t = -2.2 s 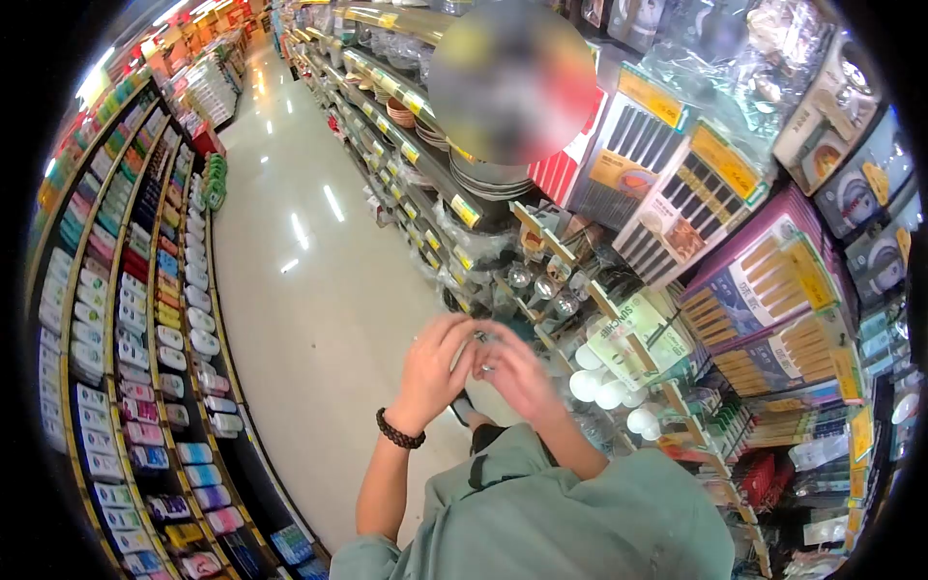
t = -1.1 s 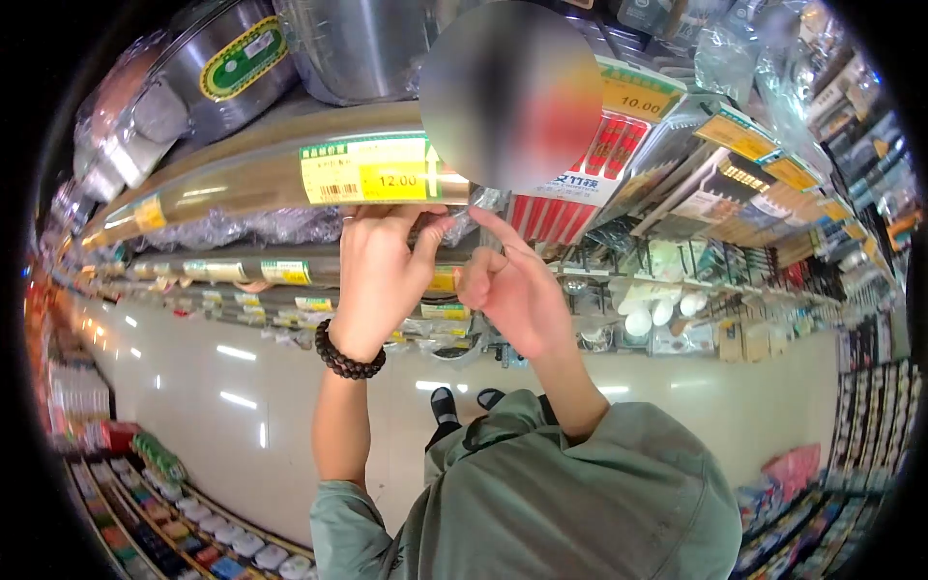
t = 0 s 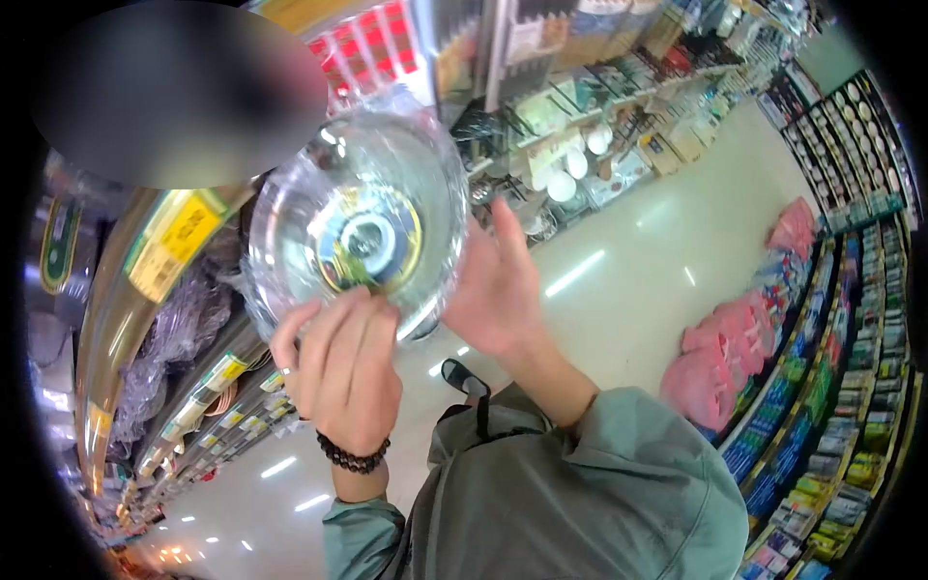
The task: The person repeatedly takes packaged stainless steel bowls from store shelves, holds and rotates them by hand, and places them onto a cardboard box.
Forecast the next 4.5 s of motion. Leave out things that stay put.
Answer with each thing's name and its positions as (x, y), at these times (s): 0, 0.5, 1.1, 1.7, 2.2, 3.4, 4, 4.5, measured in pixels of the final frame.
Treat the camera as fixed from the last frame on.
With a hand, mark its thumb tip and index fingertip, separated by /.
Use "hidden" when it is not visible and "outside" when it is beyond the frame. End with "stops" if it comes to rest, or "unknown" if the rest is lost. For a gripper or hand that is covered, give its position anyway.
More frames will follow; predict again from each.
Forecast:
plastic-wrapped stainless steel bowl: (360, 225) (618, 297) (699, 328) (760, 286) (782, 259) (813, 191) (822, 178) (832, 169)
left hand: (379, 321)/(385, 307) (620, 367)/(620, 339) (687, 314)/(687, 301) (751, 268)/(750, 269) (776, 246)/(775, 249) (819, 200)/(818, 198) (823, 178)/(824, 181) (832, 170)/(834, 173)
right hand: (501, 193)/(421, 180) (656, 276)/(627, 262) (730, 325)/(716, 309) (776, 280)/(776, 272) (792, 258)/(799, 255) (816, 200)/(814, 201) (825, 185)/(822, 185) (834, 176)/(832, 175)

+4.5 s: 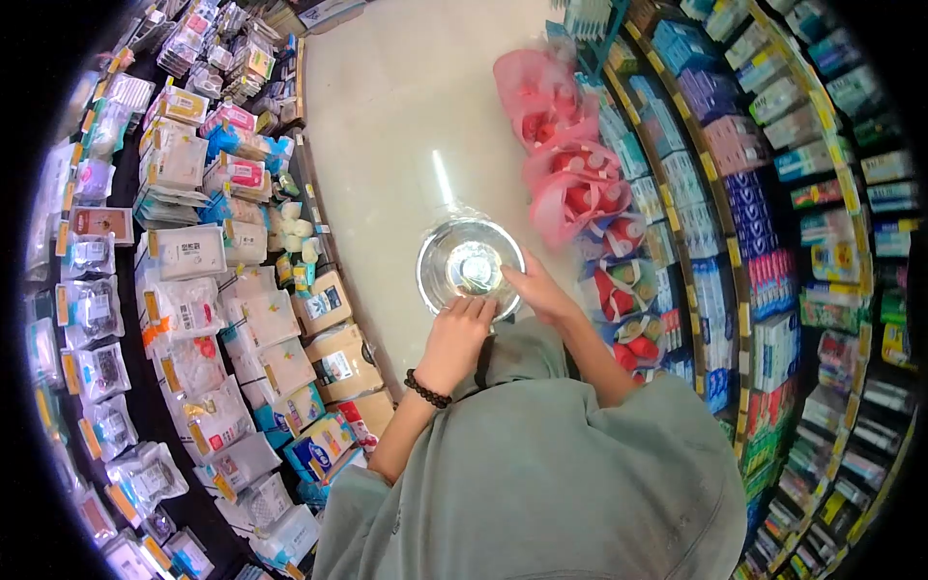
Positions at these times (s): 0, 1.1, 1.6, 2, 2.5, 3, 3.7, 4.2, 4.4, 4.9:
plastic-wrapped stainless steel bowl: (471, 268) (383, 38) outside outside outside outside outside stops
left hand: (477, 327)/(491, 301) (360, 37)/(353, 36) outside outside outside outside outside outside outside outside
right hand: (501, 271)/(494, 242) (397, 22)/(394, 19) outside outside outside outside outside outside stops

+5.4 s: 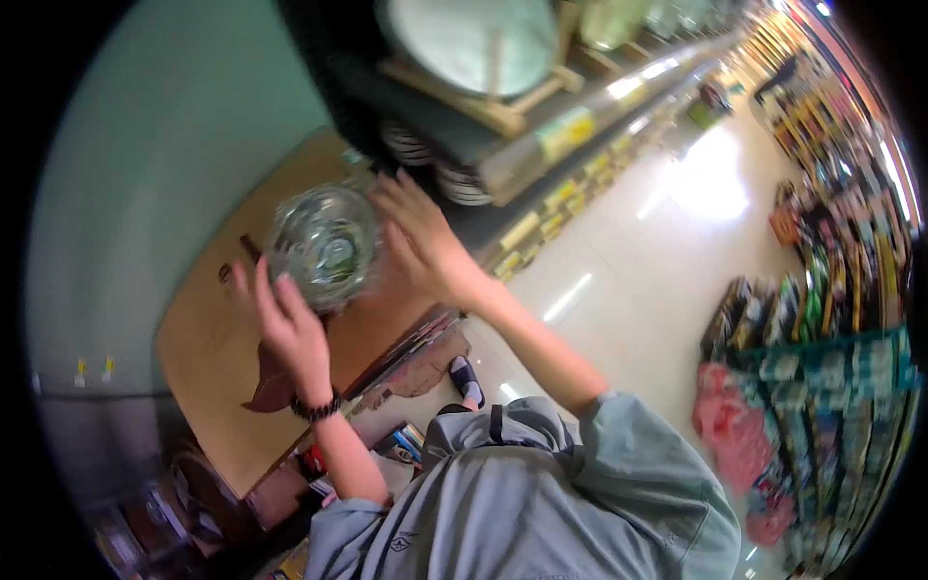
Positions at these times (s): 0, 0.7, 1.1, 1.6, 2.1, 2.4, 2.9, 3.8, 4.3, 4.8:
left hand: (283, 280)/(264, 258) (637, 508)/(651, 499) (670, 519)/(677, 518) (727, 532)/(729, 534) (722, 566)/(721, 569) (735, 579)/outside (739, 579)/(739, 578) outside outside outside
right hand: (392, 230)/(378, 197) (662, 506)/(661, 498) (660, 529)/(660, 522) (707, 545)/(708, 541) (710, 567)/(710, 564) outside outside outside outside outside

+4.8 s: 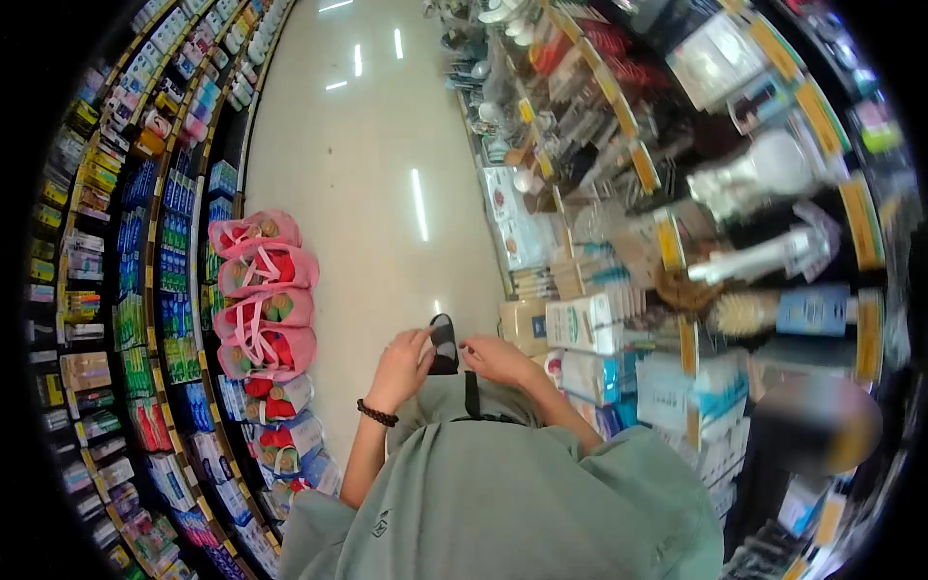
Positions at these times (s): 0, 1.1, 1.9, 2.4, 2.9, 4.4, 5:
left hand: (432, 351)/(432, 329) (477, 36)/(483, 28) outside outside outside stops
right hand: (465, 354)/(462, 346) (485, 47)/(481, 46) outside outside outside outside outside

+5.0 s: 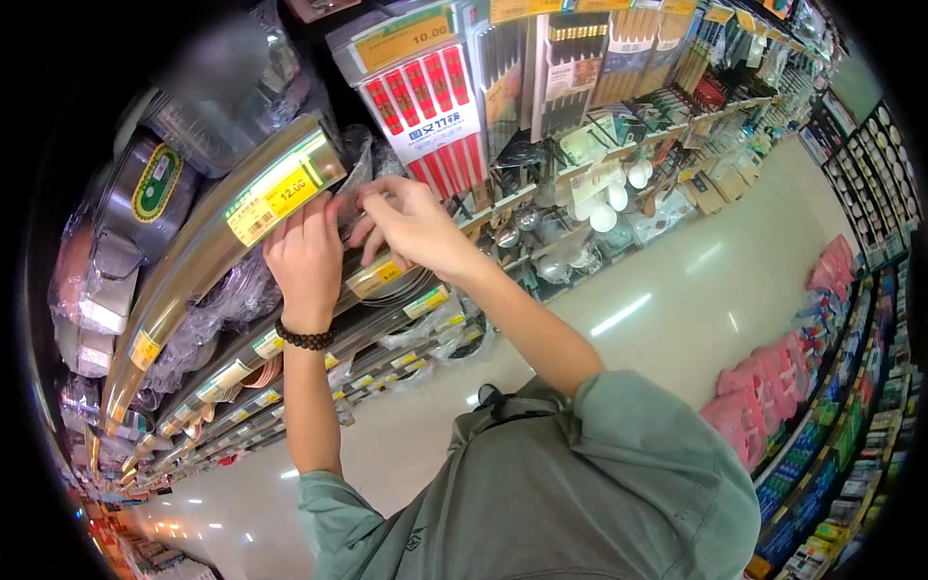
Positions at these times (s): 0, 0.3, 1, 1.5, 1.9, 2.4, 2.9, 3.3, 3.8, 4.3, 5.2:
plastic-wrapped stainless steel bowl: (348, 196) (364, 188) (639, 316) (723, 349) (763, 332) (806, 279) (837, 298) (846, 297) (852, 260) (854, 241) (858, 209)
left hand: (331, 201)/(322, 196) (371, 227)/(351, 228) (769, 417)/(783, 399) (879, 340)/(886, 378) (888, 264)/(891, 287) (843, 245)/(847, 233) (835, 284)/(833, 284) (841, 285)/(838, 283) (852, 252)/(848, 251) (850, 235)/(849, 233) (855, 209)/(853, 207)
right hand: (360, 195)/(359, 205) (411, 192)/(404, 179) (677, 334)/(651, 321) (741, 376)/(723, 363) (777, 356)/(761, 348) (816, 300)/(804, 294) (843, 309)/(842, 308) (855, 303)/(855, 304) (856, 271)/(855, 268) (861, 247)/(859, 246) (864, 214)/(863, 212)

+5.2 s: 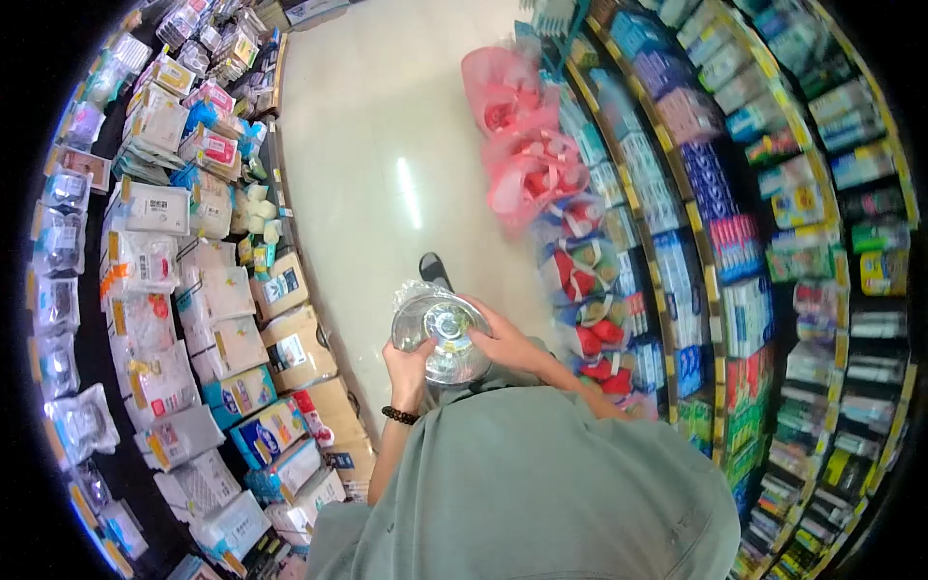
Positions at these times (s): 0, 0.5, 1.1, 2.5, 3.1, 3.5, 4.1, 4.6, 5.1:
plastic-wrapped stainless steel bowl: (441, 335) (338, 149) (330, 37) outside outside outside outside stops
left hand: (436, 340)/(423, 324) (331, 162)/(326, 153) (321, 46)/(315, 48) outside outside outside outside outside outside
right hand: (469, 330)/(456, 296) (351, 135)/(351, 111) (347, 21)/(341, 19) outside outside outside outside outside outside

